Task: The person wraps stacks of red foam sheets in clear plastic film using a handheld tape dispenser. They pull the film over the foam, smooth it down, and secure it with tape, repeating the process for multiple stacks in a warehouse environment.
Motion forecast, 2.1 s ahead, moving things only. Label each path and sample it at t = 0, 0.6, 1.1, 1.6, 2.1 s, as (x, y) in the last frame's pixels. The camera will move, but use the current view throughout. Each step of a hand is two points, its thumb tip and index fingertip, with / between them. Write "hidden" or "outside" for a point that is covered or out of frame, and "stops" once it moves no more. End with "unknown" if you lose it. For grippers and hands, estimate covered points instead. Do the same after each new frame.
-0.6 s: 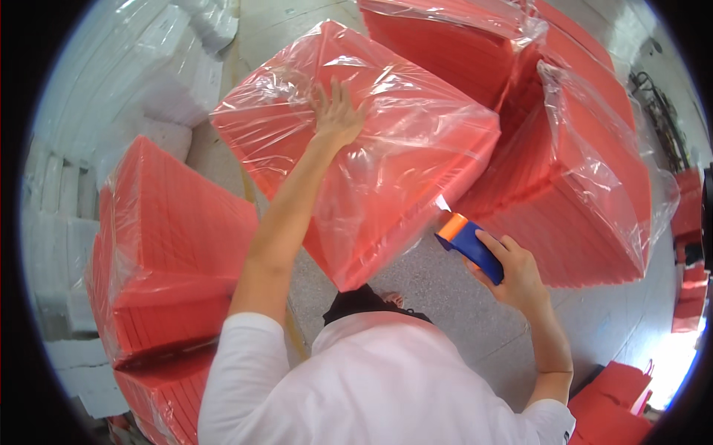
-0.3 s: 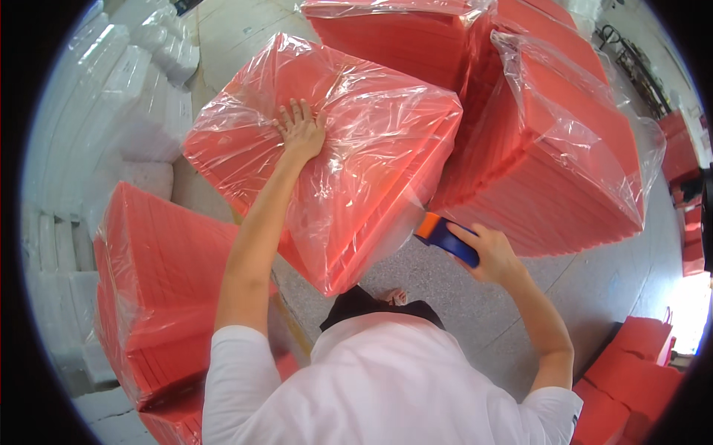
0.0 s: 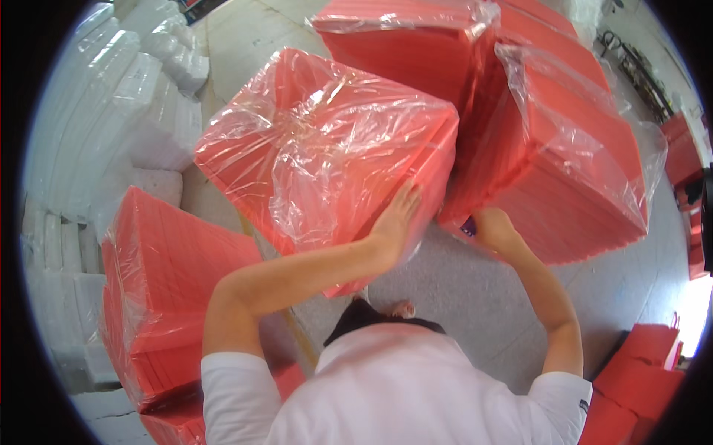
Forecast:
plastic-wrapped red foam stack: (329, 161) (342, 163) (296, 194) (312, 242) (335, 263)
blue and orange tape dispenser: (467, 227) (475, 146) (422, 99) (371, 171) (439, 318)
left hand: (404, 238)/(415, 216) (339, 273)/(350, 277) (281, 277)/(296, 282) (267, 277)/(267, 274) (340, 237)/(333, 216)
right hand: (475, 229)/(471, 212) (473, 155)/(464, 146) (411, 117)/(402, 109) (366, 189)/(363, 182) (432, 324)/(433, 315)

